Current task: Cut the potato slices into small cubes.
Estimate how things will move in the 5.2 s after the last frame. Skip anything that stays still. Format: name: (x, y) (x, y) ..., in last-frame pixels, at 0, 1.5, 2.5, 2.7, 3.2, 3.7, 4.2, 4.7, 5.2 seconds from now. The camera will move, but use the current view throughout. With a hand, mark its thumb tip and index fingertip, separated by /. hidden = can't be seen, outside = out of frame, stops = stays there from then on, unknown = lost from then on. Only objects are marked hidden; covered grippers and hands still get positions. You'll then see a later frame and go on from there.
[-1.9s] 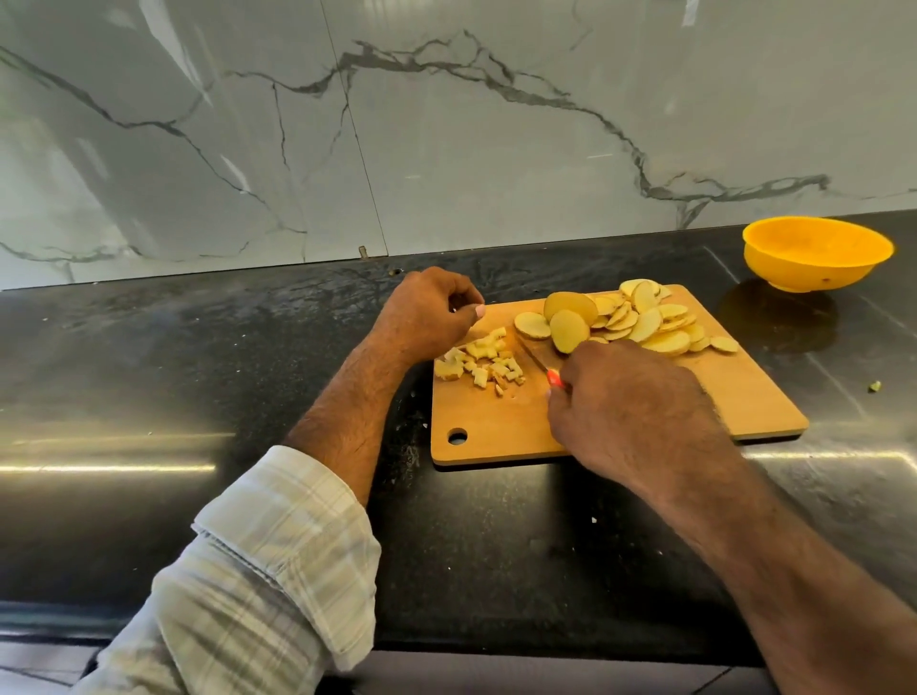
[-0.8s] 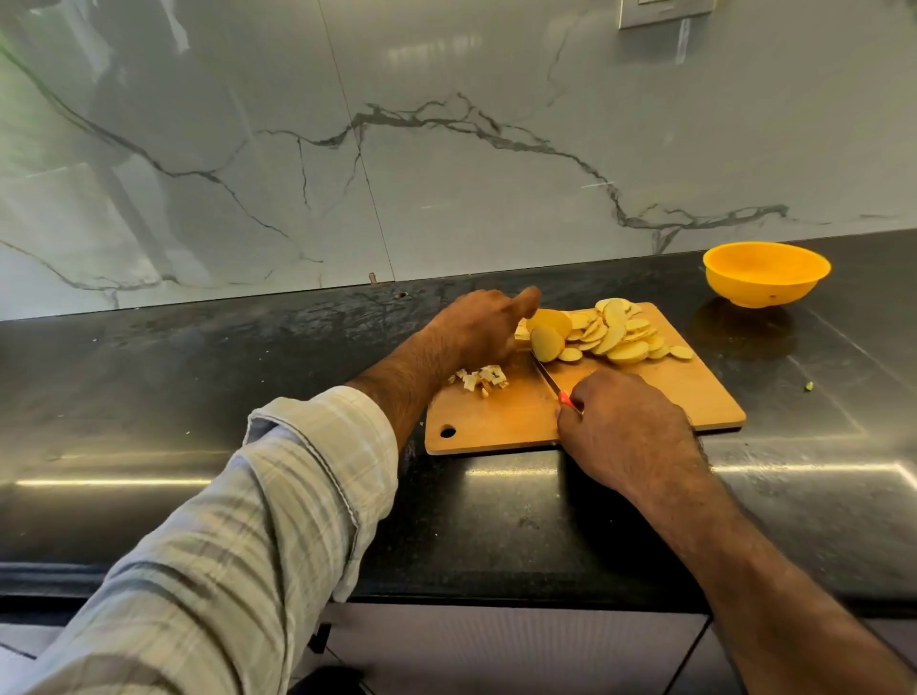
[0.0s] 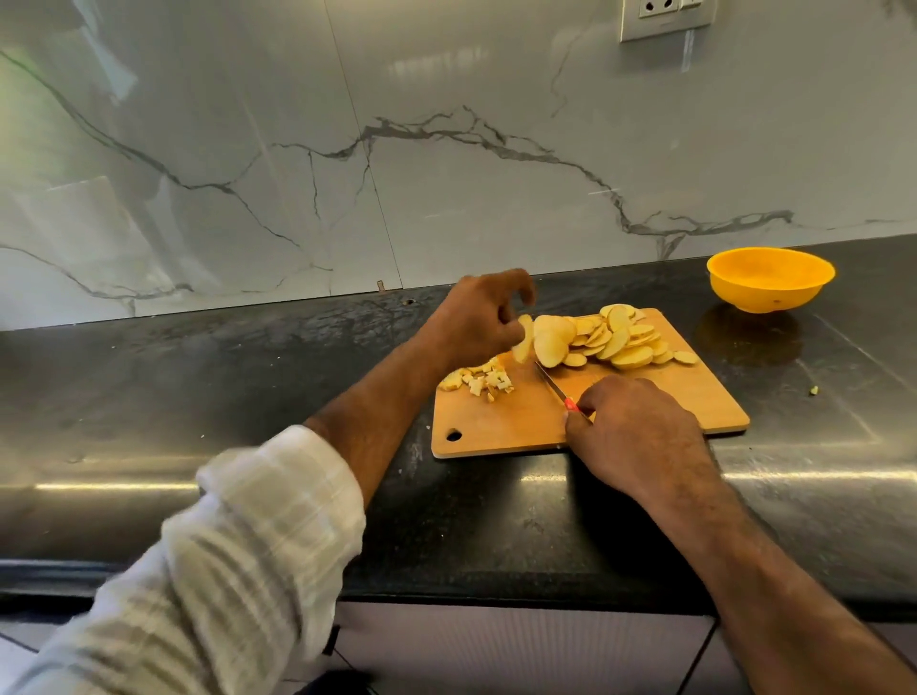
small knife with red handle: (566, 401) (574, 428) (553, 419) (549, 429) (535, 398) (532, 404) (532, 422) (531, 412) (520, 418)
oval potato slice: (523, 338) (535, 395) stops
left hand: (513, 328)/(529, 304) (529, 405)/(536, 393) (528, 404)/(530, 393) (530, 406)/(531, 399) (523, 406)/(527, 401) (522, 407)/(525, 405) (521, 406)/(527, 402) (510, 403)/(516, 399) (507, 405)/(519, 403)
right hand: (562, 411)/(581, 405) (567, 440)/(575, 422) (548, 453)/(561, 442) (542, 461)/(555, 449) (531, 440)/(542, 422) (528, 445)/(539, 422) (526, 453)/(539, 440) (524, 436)/(537, 428) (517, 447)/(531, 439)

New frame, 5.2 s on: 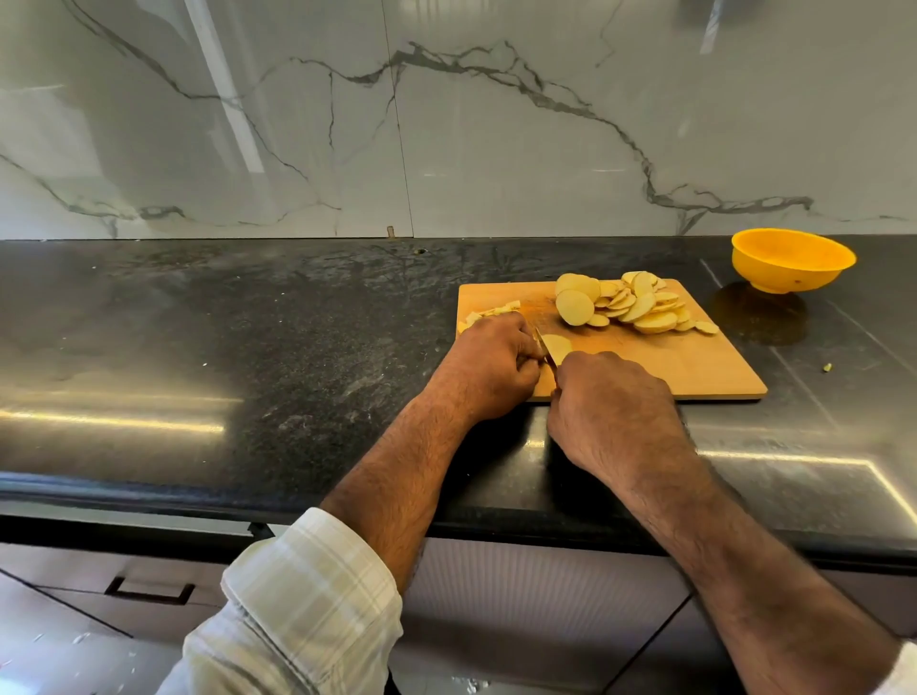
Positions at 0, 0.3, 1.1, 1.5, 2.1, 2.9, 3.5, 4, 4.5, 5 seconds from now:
small knife with red handle: (553, 367) (553, 357) (619, 365) (604, 363) (590, 375) (583, 372) (562, 354) (572, 375) (553, 356) (566, 367)
left hand: (532, 357)/(542, 357) (530, 363)/(541, 364) (548, 355)/(553, 348) (550, 358)/(548, 344) (552, 351)/(559, 343) (546, 353)/(552, 349) (544, 353)/(557, 351) (542, 353)/(549, 348) (527, 356)/(541, 351) (520, 357)/(533, 351)
right hand: (547, 395)/(564, 388) (549, 372)/(562, 371) (620, 374)/(613, 349) (597, 373)/(599, 350) (586, 394)/(594, 389) (574, 387)/(583, 374) (562, 394)/(565, 371) (563, 386)/(570, 376) (550, 391)/(559, 372) (558, 382)/(566, 371)

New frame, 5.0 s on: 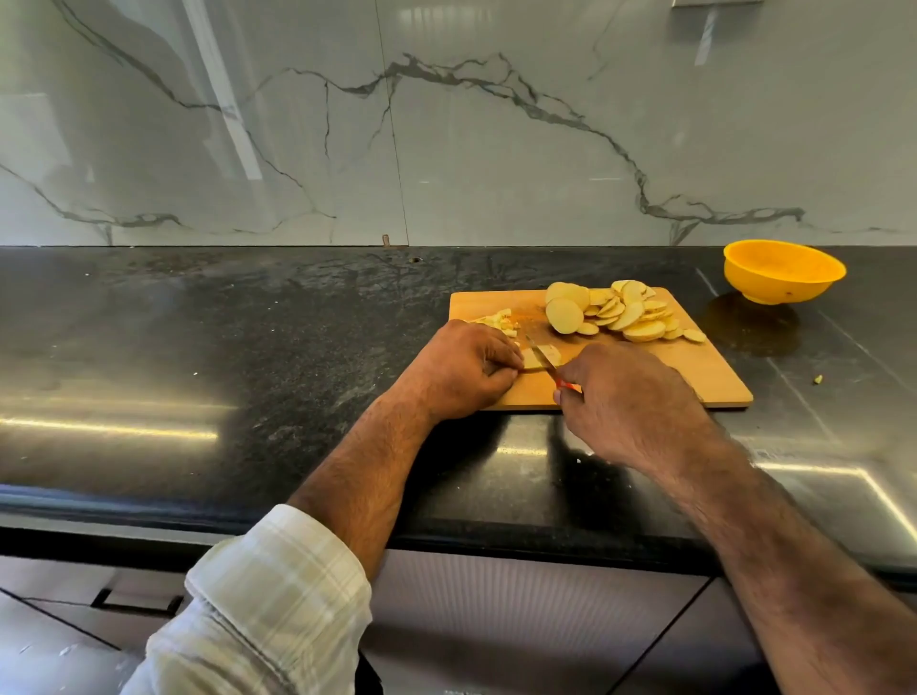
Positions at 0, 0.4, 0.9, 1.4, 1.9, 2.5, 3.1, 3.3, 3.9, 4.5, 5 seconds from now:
small knife with red handle: (557, 378) (552, 381) (551, 382) (537, 376) (607, 395) (623, 410) (535, 377) (520, 367) (552, 365) (536, 370) (602, 336)
oval potato slice: (539, 357) (541, 357) (538, 357) (537, 356) (539, 357) (541, 358) (526, 349) (503, 340) (513, 338) (505, 339) hidden
left hand: (513, 368)/(525, 362) (509, 369)/(523, 363) (503, 367)/(520, 363) (502, 371)/(519, 368) (522, 364)/(520, 360) (525, 365)/(520, 362) (527, 365)/(508, 354) (506, 351)/(490, 343) (515, 351)/(514, 340) (503, 349)/(491, 345) (527, 335)/(519, 320)
right hand: (549, 394)/(557, 382) (546, 404)/(553, 386) (543, 395)/(553, 385) (531, 396)/(544, 382) (600, 401)/(608, 392) (618, 413)/(627, 428) (524, 386)/(540, 391) (512, 374)/(525, 376) (541, 376)/(553, 357) (525, 378)/(536, 366) (595, 339)/(601, 325)

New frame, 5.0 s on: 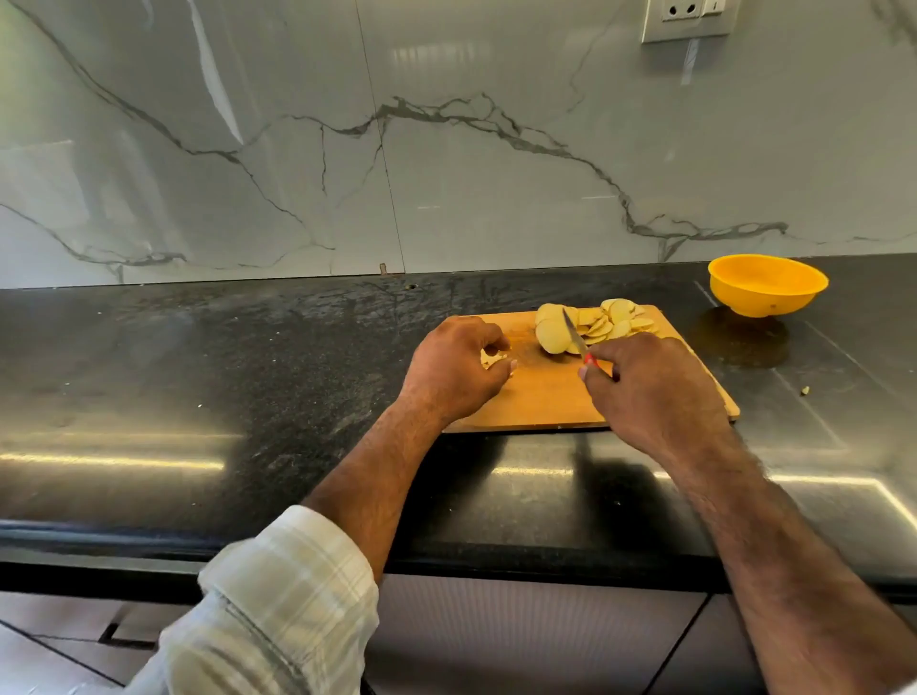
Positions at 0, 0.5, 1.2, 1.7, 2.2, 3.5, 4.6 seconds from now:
small knife with red handle: (586, 355) (603, 367) (588, 367) (583, 382) (573, 374) (567, 413) (562, 413)
round potato slice: (553, 335) (557, 334) (548, 334) (534, 344) (534, 347) (539, 384) (538, 384)
left hand: (516, 357)/(508, 342) (575, 352)/(561, 312) (554, 357)/(540, 320) (540, 354)/(533, 338) (545, 358)/(527, 346) (542, 382)/(539, 376) (542, 381)/(535, 377)
right hand: (579, 359)/(585, 345) (599, 365)/(607, 348) (581, 372)/(587, 351) (579, 383)/(582, 364) (568, 385)/(575, 371) (557, 444)/(569, 432) (558, 435)/(576, 431)

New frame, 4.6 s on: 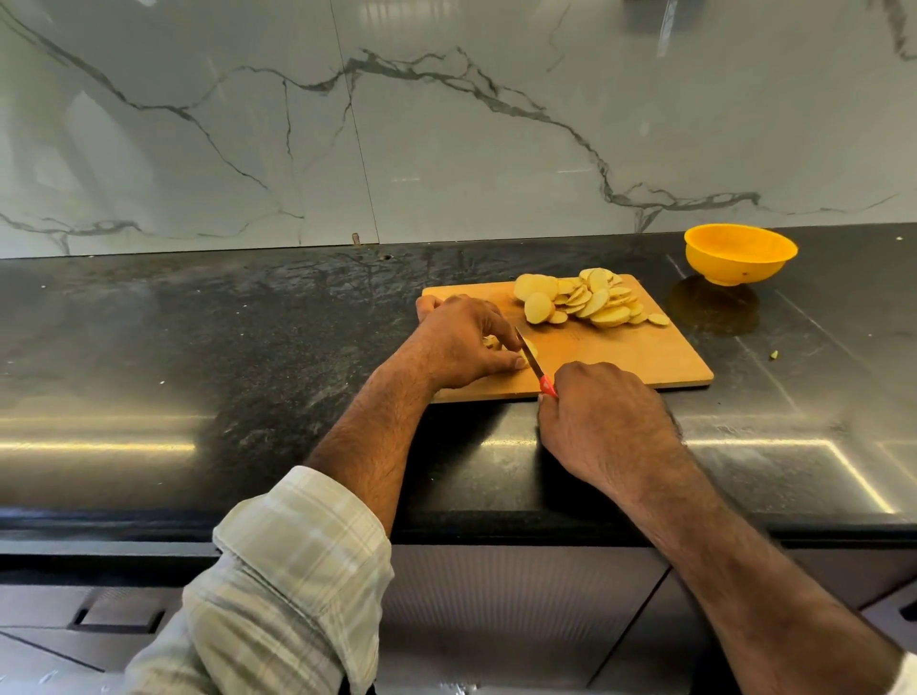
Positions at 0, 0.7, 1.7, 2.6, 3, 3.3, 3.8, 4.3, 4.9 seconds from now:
small knife with red handle: (543, 380) (529, 365) (533, 375) (527, 381) (520, 368) (576, 367) (575, 374) (562, 380) (554, 374)
left hand: (523, 350)/(515, 347) (516, 355)/(515, 352) (514, 353)/(515, 348) (501, 354)/(506, 348) (501, 356)/(503, 353) (548, 349)/(502, 344) (521, 355)/(527, 336) stops
right hand: (540, 402)/(556, 398) (523, 434)/(529, 404) (530, 419)/(539, 402) (518, 416)/(537, 401) (510, 392)/(530, 378) (570, 378)/(594, 387) (571, 392)/(589, 394) (553, 410)/(574, 402) (546, 399)/(566, 393)

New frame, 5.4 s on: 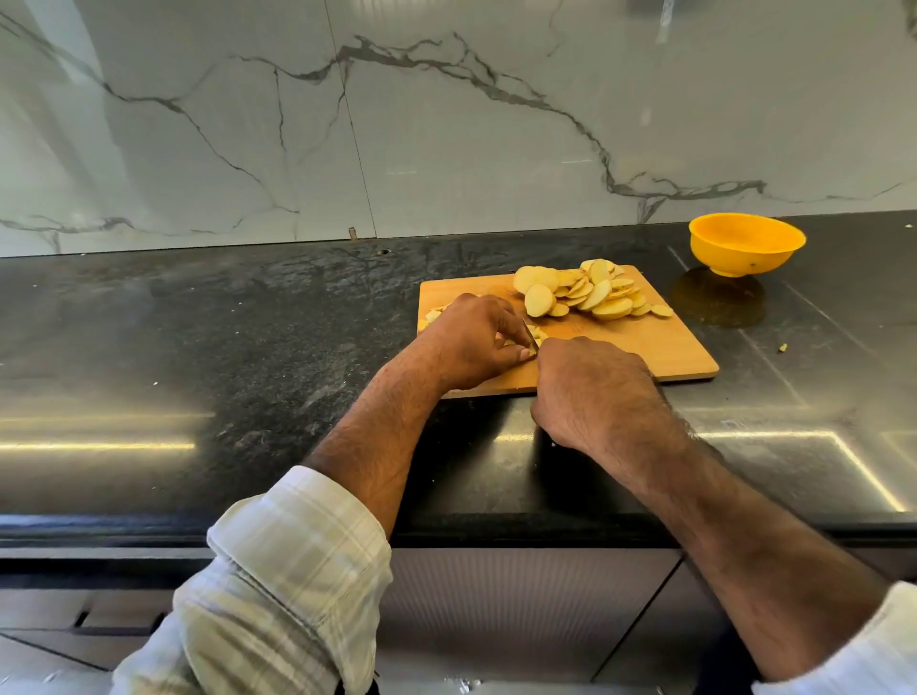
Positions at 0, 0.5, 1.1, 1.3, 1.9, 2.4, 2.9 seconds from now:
small knife with red handle: (536, 348) (543, 377) (543, 364) (537, 374) (539, 354) (531, 371) (556, 356)
left hand: (528, 351)/(530, 348) (520, 351)/(517, 347) (512, 351)/(514, 348) (511, 351)/(514, 345) (505, 346)/(504, 341) (503, 350)/(504, 347) (513, 338)/(492, 340)
right hand: (532, 410)/(542, 373) (534, 411)/(553, 396) (535, 392)/(553, 383) (531, 405)/(549, 393) (528, 383)/(550, 374) (523, 401)/(543, 381) (549, 374)/(573, 378)

